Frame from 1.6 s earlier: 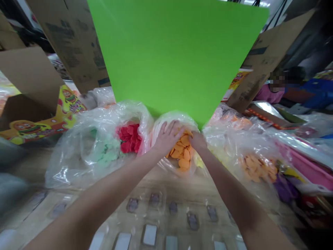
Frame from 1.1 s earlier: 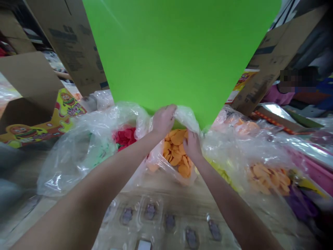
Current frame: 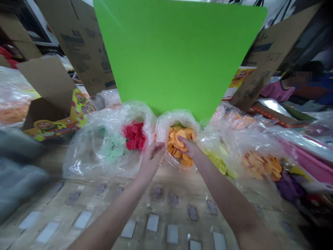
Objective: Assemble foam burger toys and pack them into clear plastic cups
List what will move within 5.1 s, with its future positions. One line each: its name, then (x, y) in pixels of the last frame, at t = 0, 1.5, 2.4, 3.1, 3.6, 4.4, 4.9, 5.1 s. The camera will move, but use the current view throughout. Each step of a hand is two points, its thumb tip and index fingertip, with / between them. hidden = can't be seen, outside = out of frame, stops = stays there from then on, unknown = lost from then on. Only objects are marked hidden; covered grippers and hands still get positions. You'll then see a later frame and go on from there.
orange foam disc: hidden hidden hidden outside (231, 248) (215, 244) (226, 247) (226, 247)
orange foam disc: hidden hidden hidden hidden hidden hidden outside (183, 247)
left hand: (165, 149)/(165, 145) outside/(256, 240) (255, 247)/(261, 245) outside/(229, 234) outside/(225, 229) outside/(188, 239) outside/(176, 242) outside/(171, 238)
right hand: (178, 137)/(179, 135) outside (291, 246)/(290, 238) (256, 242)/(256, 229) outside/(242, 247) outside/(217, 242) outside/(198, 243) (194, 248)/(190, 236)

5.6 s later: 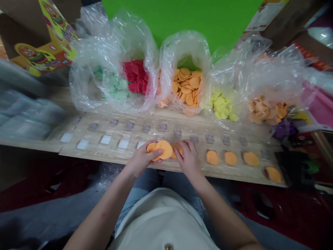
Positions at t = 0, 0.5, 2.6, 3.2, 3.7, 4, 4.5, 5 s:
orange foam disc: (163, 149) (158, 146) stops
orange foam disc: (152, 149) (137, 143) (154, 148) stops
orange foam disc: hidden hidden hidden hidden hidden (95, 138) (88, 153) (98, 141)
orange foam disc: hidden hidden hidden hidden hidden hidden (53, 156) (39, 147)
left hand: (164, 150)/(161, 144) (131, 137)/(132, 135) (145, 119)/(151, 111) (148, 122)/(154, 120) (74, 139)/(76, 136) (81, 138)/(86, 134) (67, 153)/(70, 154) (50, 145)/(57, 143)
right hand: (175, 149)/(173, 144) (156, 145)/(155, 140) (181, 82)/(172, 85) (180, 73)/(179, 68) unknown

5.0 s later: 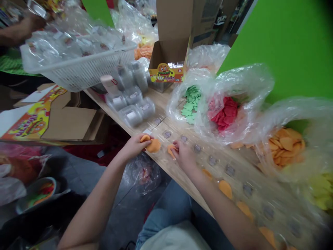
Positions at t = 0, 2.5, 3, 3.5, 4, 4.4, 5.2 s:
clear bag of yellow discs: (322, 186) outside (329, 164) outside stops
orange foam disc: (172, 151) (169, 144) stops
left hand: (153, 142)/(153, 140) outside outside outside outside outside outside

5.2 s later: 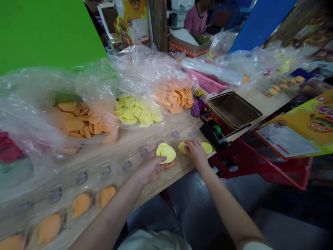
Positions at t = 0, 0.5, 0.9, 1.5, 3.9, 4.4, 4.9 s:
clear bag of yellow discs: (135, 103) (135, 103) (135, 103) (135, 103) hidden (130, 104) (126, 107)
yellow foam disc: hidden hidden (146, 163) (160, 164) (152, 175) stops
yellow foam disc: hidden hidden hidden (142, 163) hidden hidden (129, 188)
left hand: (170, 158)/(169, 146) (167, 158)/(166, 150) (147, 164)/(146, 157) (137, 166)/(141, 162) unknown
right hand: (186, 146)/(184, 144) (178, 153)/(177, 153) (170, 157)/(169, 156) (158, 166)/(158, 163) (121, 106)/(119, 105) (123, 108)/(117, 100) (118, 110)/(114, 110)

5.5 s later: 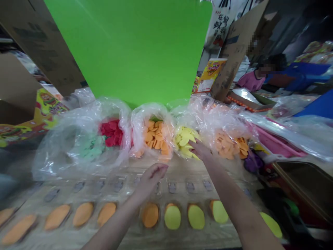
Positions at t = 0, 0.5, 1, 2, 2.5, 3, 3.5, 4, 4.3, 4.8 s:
yellow foam disc: hidden hidden (144, 206) (140, 220) stops
yellow foam disc: hidden hidden hidden (102, 237) (120, 214) (110, 215) (98, 216) stops
yellow foam disc: hidden hidden hidden hidden hidden (108, 209) (97, 219) (98, 216) stops
yellow foam disc: hidden hidden hidden hidden hidden hidden hidden (57, 215) (56, 228) (58, 225)
yellow foam disc: hidden hidden hidden hidden hidden hidden hidden (21, 240) (30, 238) (41, 236)
left hand: (165, 170)/(168, 167) (150, 180)/(157, 181) (127, 200)/(133, 201) (111, 244)/(118, 222) outside/(115, 220) (76, 234)/(88, 217) (63, 238)/(79, 220) (6, 241)/(7, 230) (3, 249)/(12, 227) outside/(9, 225)
right hand: (188, 141)/(184, 137) (154, 198)/(150, 185) (147, 204)/(145, 194) (119, 223)/(122, 220) (128, 211)/(126, 204) (109, 208)/(111, 207) (102, 216)/(101, 210) (64, 221)/(67, 220) (72, 219)/(69, 214) (21, 232)/(31, 224)

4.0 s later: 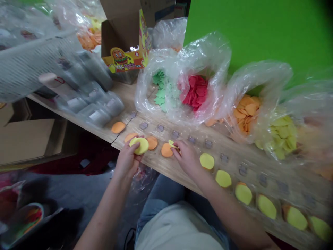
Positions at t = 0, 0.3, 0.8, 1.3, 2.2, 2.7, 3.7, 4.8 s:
yellow foam disc: (173, 144) (163, 150) (168, 150) (174, 150) stops
yellow foam disc: (139, 145) (143, 147) (149, 149) (149, 143) stops
yellow foam disc: hidden hidden (142, 146) (121, 141) (127, 138) (130, 136) stops
yellow foam disc: hidden hidden hidden hidden hidden hidden (116, 126) (138, 127)
left hand: (143, 144)/(139, 136) (143, 148)/(139, 136) (139, 141)/(138, 133) (122, 137)/(121, 134) unknown
right hand: (171, 150)/(171, 149) (168, 149)/(165, 145) (148, 143)/(150, 140) (150, 141)/(147, 137) (214, 142)/(210, 139) (270, 123)/(269, 124) (206, 162)/(202, 155) (253, 129)/(246, 126)

